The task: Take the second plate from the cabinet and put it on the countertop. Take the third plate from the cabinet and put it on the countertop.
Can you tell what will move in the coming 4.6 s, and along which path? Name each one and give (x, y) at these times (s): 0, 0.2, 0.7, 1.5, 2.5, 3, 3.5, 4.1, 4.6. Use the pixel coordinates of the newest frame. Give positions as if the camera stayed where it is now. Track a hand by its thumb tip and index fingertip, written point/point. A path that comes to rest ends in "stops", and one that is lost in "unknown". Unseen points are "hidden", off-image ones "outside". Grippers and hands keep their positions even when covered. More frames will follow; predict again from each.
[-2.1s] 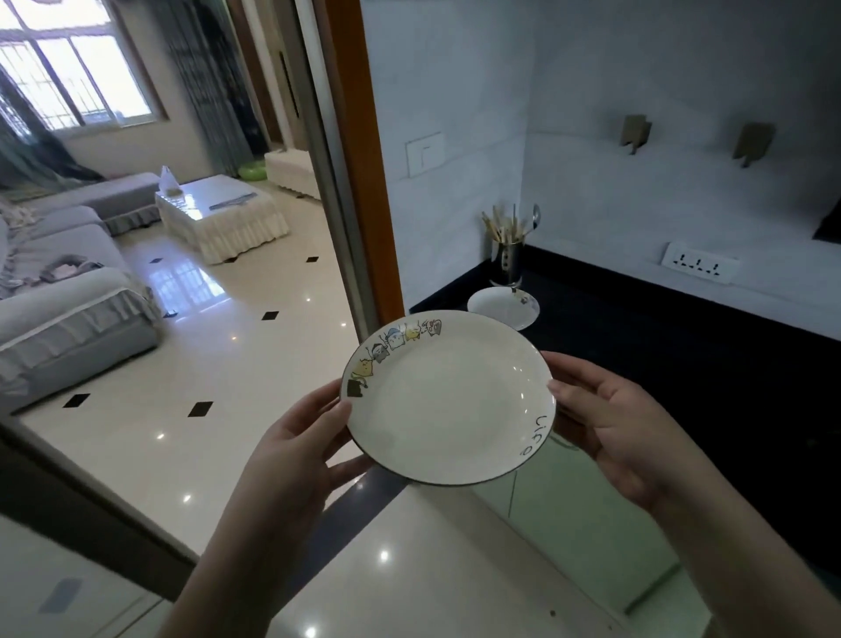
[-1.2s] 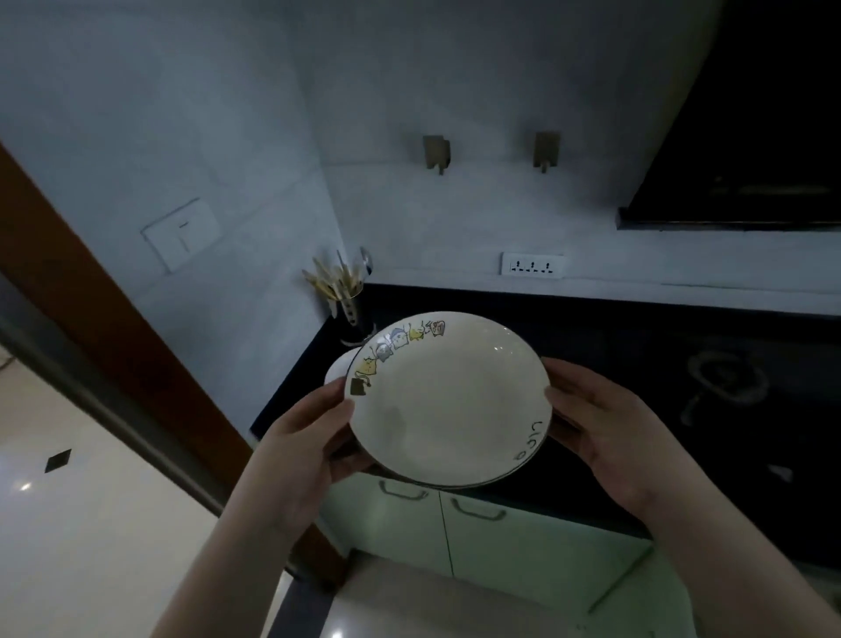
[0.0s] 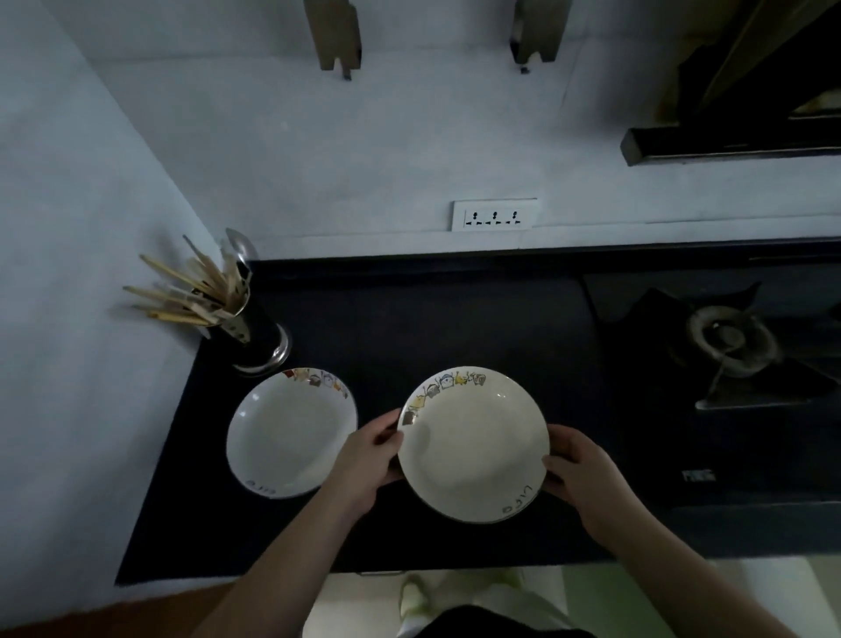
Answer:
white plate with cartoon rim: (473, 445) (483, 433) (489, 417) (493, 421) (503, 419) stops
left hand: (402, 432)/(407, 409) (420, 418)/(424, 397) (431, 395)/(437, 380) (433, 385)/(436, 375) (442, 403)/(442, 400) (447, 410)/(435, 393) (481, 447)/(454, 401) (358, 555)/(344, 481) outside/(530, 559)
right hand: (538, 456)/(539, 428) (539, 450)/(543, 418) (541, 442)/(550, 418) (549, 429)/(557, 421) (556, 409)/(556, 400) (552, 406)/(556, 387) (524, 428)/(517, 393) (451, 531)/(463, 477) outside

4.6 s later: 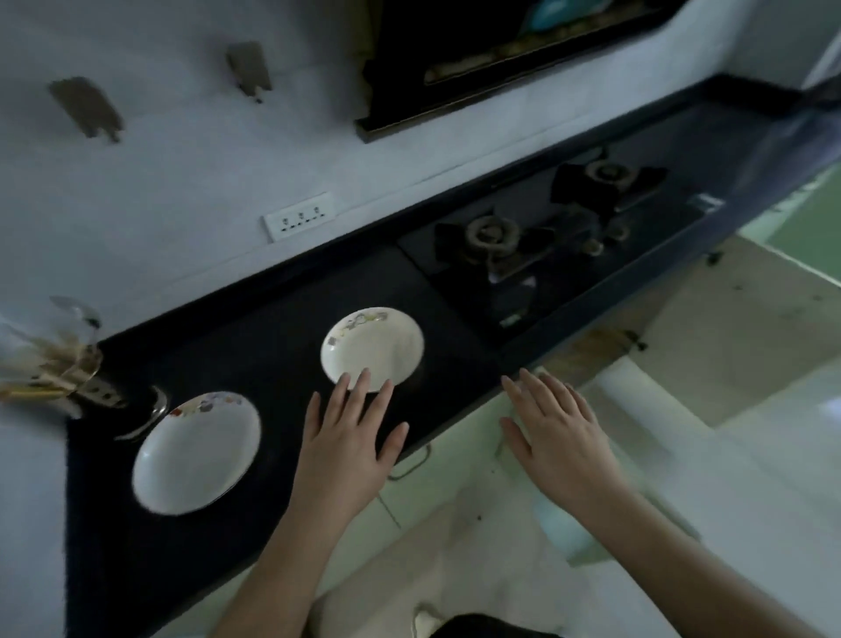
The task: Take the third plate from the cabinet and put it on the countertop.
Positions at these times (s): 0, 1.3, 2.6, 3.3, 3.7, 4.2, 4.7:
left hand: (403, 423)/(387, 382) outside outside/(832, 297) (829, 299)/(767, 286) (805, 330)/(743, 319) (746, 338)/(693, 328) (659, 345)/(626, 339)
right hand: (503, 418)/(508, 377) outside outside (835, 281)/(800, 262) (810, 296)/(772, 277) (762, 316)/(727, 303) (666, 330)/(642, 323)

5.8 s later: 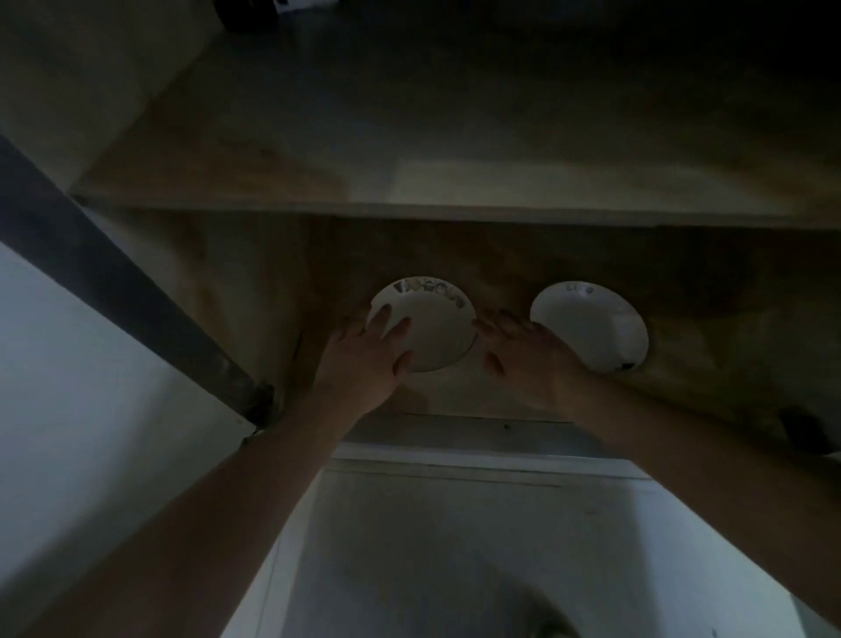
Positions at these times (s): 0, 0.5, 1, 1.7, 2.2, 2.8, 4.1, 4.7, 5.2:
white plate with cartoon rim: (423, 324) (423, 324) (418, 326) (418, 337) (420, 344) (393, 367) hidden hidden hidden

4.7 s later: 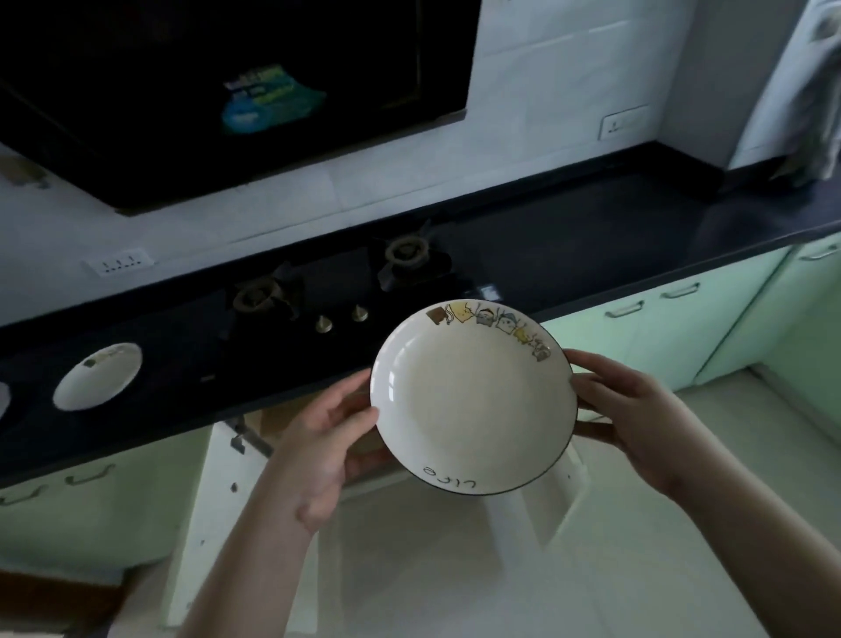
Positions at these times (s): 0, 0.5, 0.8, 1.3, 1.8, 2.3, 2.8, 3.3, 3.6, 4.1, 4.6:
white plate with cartoon rim: (473, 397) (525, 359) (563, 327) (787, 298) outside (731, 213) (658, 198) (610, 203) (568, 225) (541, 239) (538, 242)
left hand: (377, 412)/(377, 372) (422, 358)/(427, 324) (460, 322)/(470, 292) (659, 284)/(673, 260) (775, 259)/(786, 237) (648, 222)/(657, 202) (599, 210)/(599, 196) (566, 210)/(566, 203) (533, 231)/(526, 230) (512, 244)/(506, 246) (511, 250)/(502, 253)
right hand: (570, 382)/(550, 359) (634, 339)/(613, 320) (682, 313)/(663, 293) outside outside (813, 196)/(797, 186) (710, 183)/(705, 170) (647, 190)/(637, 186) (600, 213)/(595, 209) (570, 224)/(565, 225) (566, 225)/(561, 224)

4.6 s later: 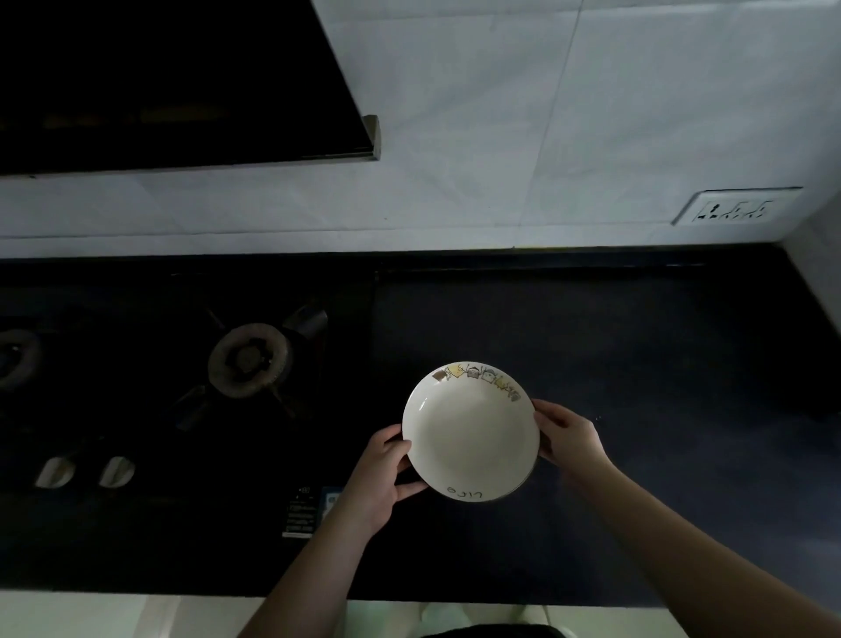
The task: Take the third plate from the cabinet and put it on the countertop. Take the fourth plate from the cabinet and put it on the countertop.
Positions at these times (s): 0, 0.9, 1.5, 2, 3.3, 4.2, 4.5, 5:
left hand: (410, 440)/(404, 424) (404, 420)/(403, 410) (437, 486)/(430, 432) outside/(532, 564) outside unknown
right hand: (534, 413)/(528, 403) (534, 440)/(533, 429) (553, 478)/(573, 428) outside/(703, 597) outside unknown

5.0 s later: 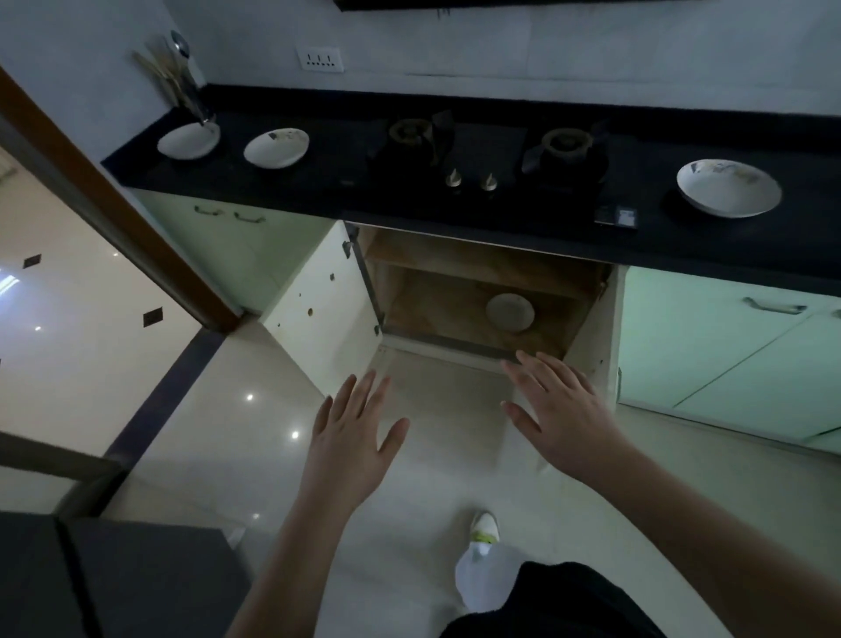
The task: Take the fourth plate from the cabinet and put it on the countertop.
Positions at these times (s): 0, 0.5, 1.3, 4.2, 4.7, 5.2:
left hand: (403, 418)/(386, 370) (430, 302)/(421, 273) (410, 255)/(413, 241) (485, 304)/(492, 307) (481, 304)/(489, 317) (476, 307)/(481, 310)
right hand: (506, 399)/(507, 362) (491, 306)/(495, 284) (460, 259)/(474, 246) (529, 313)/(526, 318) (530, 318)/(530, 321) (524, 319)/(524, 314)

